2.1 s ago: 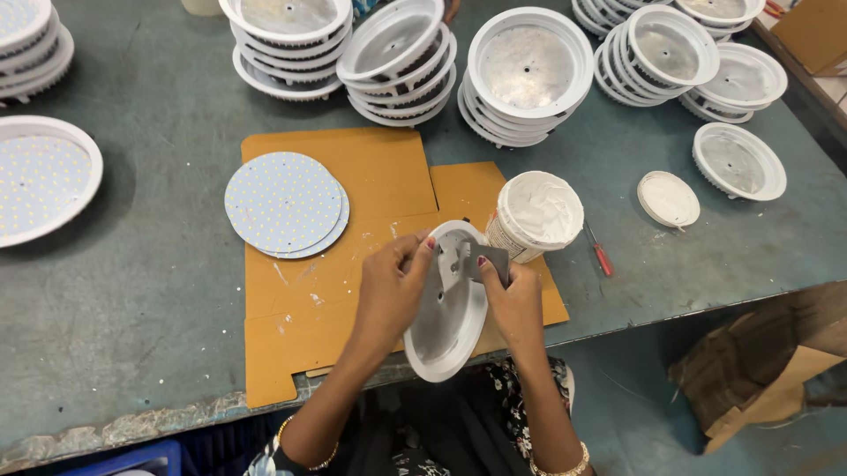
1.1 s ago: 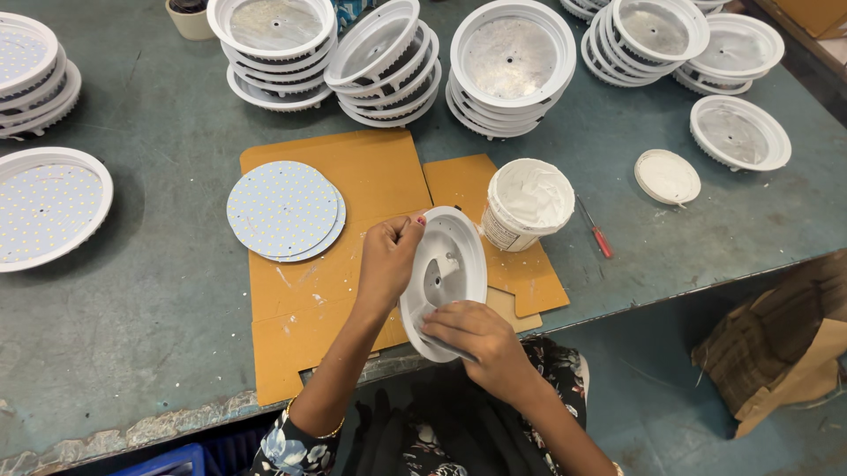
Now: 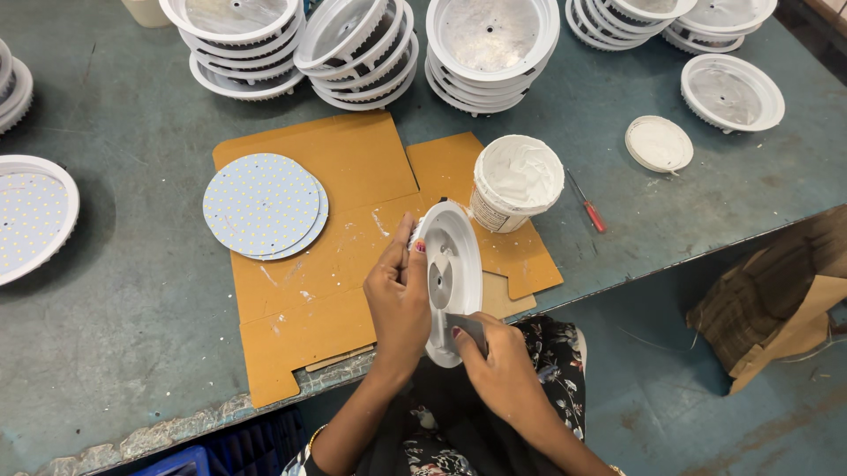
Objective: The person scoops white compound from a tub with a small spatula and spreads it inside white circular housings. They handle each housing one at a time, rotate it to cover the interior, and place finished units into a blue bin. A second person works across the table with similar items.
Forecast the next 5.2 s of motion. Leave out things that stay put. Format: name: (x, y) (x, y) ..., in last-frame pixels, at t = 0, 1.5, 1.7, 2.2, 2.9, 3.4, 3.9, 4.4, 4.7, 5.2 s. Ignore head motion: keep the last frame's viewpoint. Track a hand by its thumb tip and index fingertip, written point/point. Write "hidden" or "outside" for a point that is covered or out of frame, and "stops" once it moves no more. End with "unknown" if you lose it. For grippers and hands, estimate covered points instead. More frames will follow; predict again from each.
white circular housing: (446, 282) (465, 291) (468, 298) (467, 297) (456, 293) (451, 286) (453, 276) (452, 282) (465, 290) (442, 276)
small gray spatula: (462, 331) (474, 257) (467, 240) (474, 245) (458, 273) (485, 296) (461, 312) (464, 308) (463, 242) (454, 284)
left hand: (418, 248)/(426, 241) (411, 268)/(406, 235) (420, 280)/(414, 243) (410, 263)/(410, 233) (407, 253)/(410, 227) (410, 257)/(409, 229) (409, 260)/(406, 229) (398, 261)/(401, 233) (403, 262)/(404, 233) (375, 233)/(390, 254)
right hand: (459, 334)/(455, 330) (470, 259)/(470, 254) (458, 244)/(461, 241) (471, 255)/(458, 233) (465, 282)/(453, 264) (485, 300)/(476, 282) (459, 314)/(451, 299) (481, 320)/(465, 299) (457, 245)/(457, 242) (468, 302)/(446, 282)

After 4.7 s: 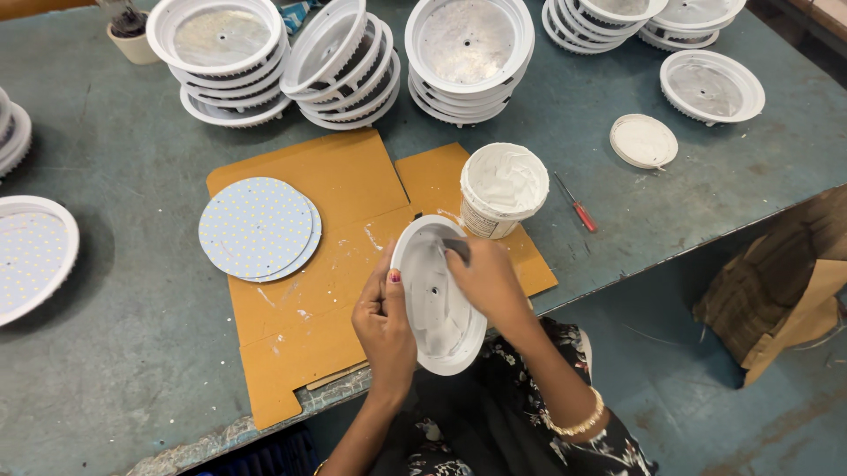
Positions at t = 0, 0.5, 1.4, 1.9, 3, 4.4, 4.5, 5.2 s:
white circular housing: (438, 294) (427, 284) (401, 288) stops
small gray spatula: (455, 249) (448, 291) (507, 174) (501, 178) (414, 193) (409, 196) (403, 214) (444, 200)
round LED board: (255, 226) (255, 226) (254, 226) (231, 198) (388, 218) (398, 223) (396, 224) (404, 227)
left hand: (394, 273)/(394, 244) (369, 246)/(385, 266) (321, 223)/(255, 197) (272, 183)/(199, 176) (341, 210)/(396, 184) (362, 214)/(410, 198) (359, 213)/(413, 202) (355, 194)/(415, 188)
right hand: (449, 252)/(450, 249) (463, 307)/(440, 289) (508, 185)/(497, 174) (495, 189)/(492, 149) (422, 202)/(405, 164) (422, 198)/(404, 181) (418, 221)/(398, 202) (464, 206)/(432, 182)

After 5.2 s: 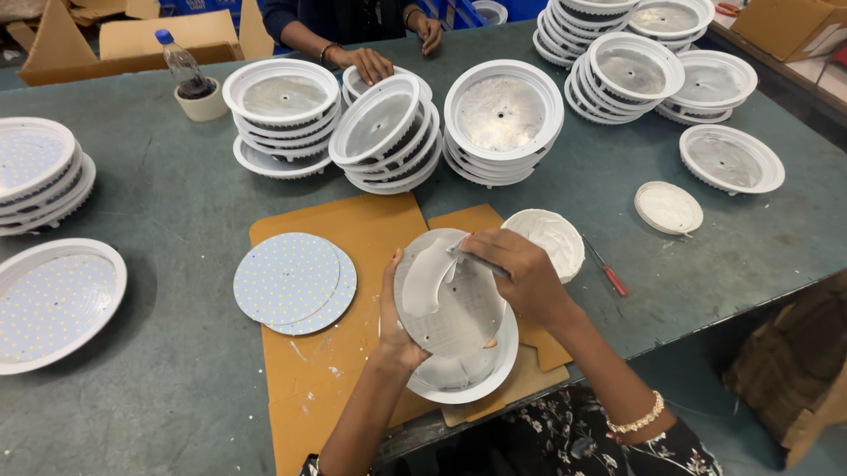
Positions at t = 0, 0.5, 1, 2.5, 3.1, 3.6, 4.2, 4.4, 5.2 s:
small gray spatula: (476, 260) (487, 314) (460, 297) (443, 264) (470, 271) (475, 287) (461, 288) (450, 252) (533, 318)
round LED board: (450, 291) (441, 287) (425, 277) (429, 279) (434, 279) (425, 277) (425, 279) (433, 280) (446, 292)
left hand: (393, 252)/(449, 248) (386, 250)/(440, 245) (381, 277)/(416, 261) (389, 274)/(425, 258) (382, 261)/(424, 243) (381, 278)/(414, 260) (401, 285)/(418, 250) (404, 281)/(427, 257) (447, 333)/(456, 272)
right hand: (496, 267)/(467, 244) (510, 323)/(482, 294) (462, 308)/(455, 285) (453, 271)/(436, 253) (481, 282)/(468, 259) (471, 293)/(467, 281) (448, 290)/(447, 294) (449, 258)/(438, 238) (533, 325)/(532, 307)

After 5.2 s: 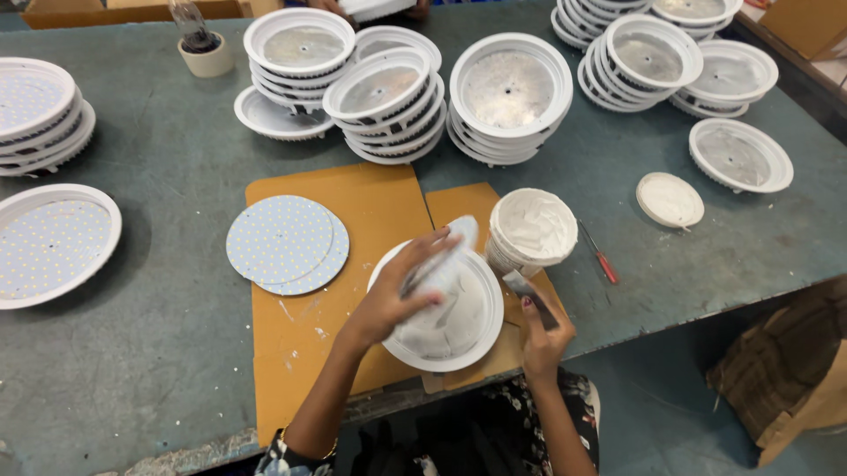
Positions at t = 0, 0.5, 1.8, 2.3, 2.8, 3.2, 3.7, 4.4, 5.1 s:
white circular housing: (438, 308) (438, 308) outside outside hidden hidden hidden hidden hidden
small gray spatula: (527, 294) (525, 293) (512, 300) (520, 293) (511, 291) (515, 293) (570, 240) (522, 224) (551, 193)
round LED board: (441, 259) (442, 303) outside outside hidden hidden hidden hidden hidden
white circular housing: (376, 85) (376, 85) (376, 85) (376, 85) (373, 82) (367, 88) (397, 286) (402, 290) (425, 288)
left hand: (439, 299)/(453, 241) (443, 307)/(419, 262) outside (90, 229)/(29, 248) (380, 109)/(358, 108) (359, 126)/(339, 118) (391, 355)/(377, 336) (346, 321)/(319, 304) (384, 243)/(372, 267)
right hand: (526, 301)/(527, 283) (526, 301)/(527, 285) (511, 305)/(511, 289) (522, 301)/(521, 287) (513, 297)/(511, 283) (515, 296)/(509, 282) (570, 251)/(563, 228) (535, 240)/(519, 239) (548, 195)/(533, 195)

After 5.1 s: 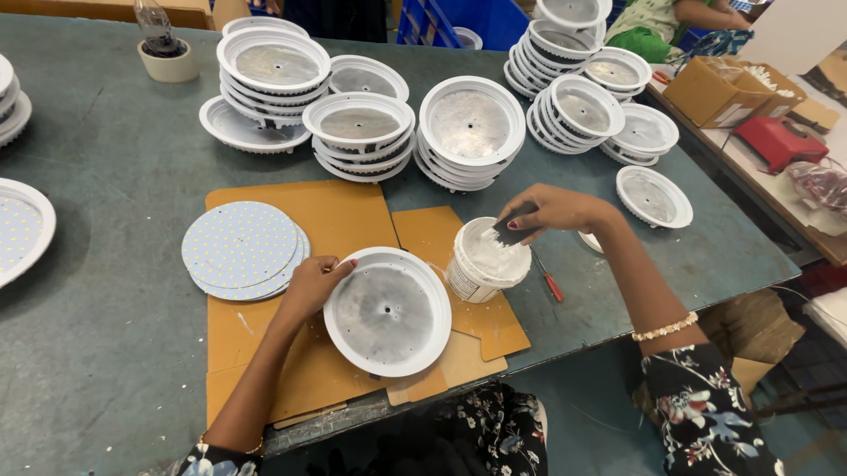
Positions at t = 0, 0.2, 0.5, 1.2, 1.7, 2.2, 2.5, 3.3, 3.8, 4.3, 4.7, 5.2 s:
small gray spatula: (513, 225) (505, 222) (428, 261) (398, 320) (411, 288) (377, 269) (355, 288) (392, 321) (407, 345) (370, 336) (395, 314) (401, 285)
left hand: (355, 262)/(340, 286) (352, 264)/(340, 288) (350, 265)/(341, 289) (341, 269)/(332, 295) (341, 269)/(322, 295) (342, 266)/(325, 294) (342, 266)/(325, 293) (341, 270)/(325, 294) stops
right hand: (511, 226)/(498, 226) (505, 224)/(486, 218) (437, 269)/(417, 250) (423, 348)/(399, 321) (408, 284)/(416, 292) (369, 272)/(380, 278) (349, 299)/(346, 285) (426, 329)/(405, 316) (407, 350)/(398, 333) (363, 339)/(370, 333) (403, 318)/(391, 308) (401, 286)/(397, 275)

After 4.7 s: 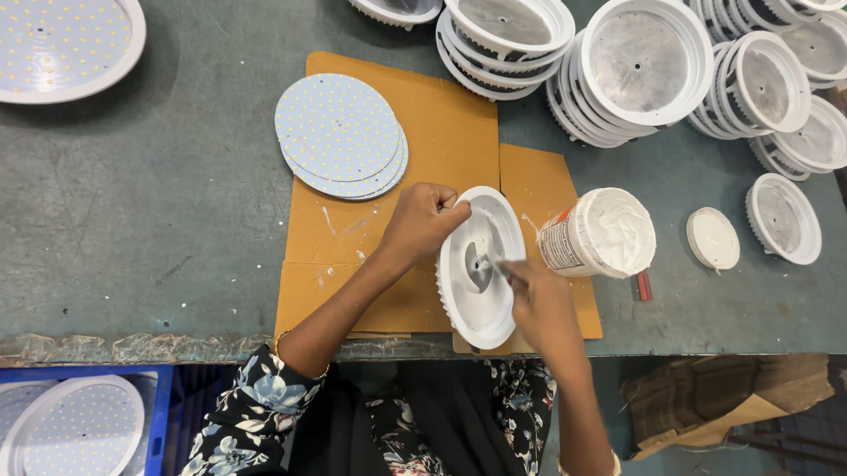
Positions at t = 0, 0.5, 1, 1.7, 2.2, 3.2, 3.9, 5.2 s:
small gray spatula: (504, 270) (518, 238) (526, 261) (518, 226) (467, 282) (506, 262) (521, 258) (490, 315)
right hand: (514, 279)/(501, 262) (519, 241)/(516, 225) (519, 261)/(523, 268) (512, 221)/(514, 231) (477, 298)/(448, 269) (517, 276)/(499, 254) (524, 267)/(514, 248) (485, 310)/(483, 301)

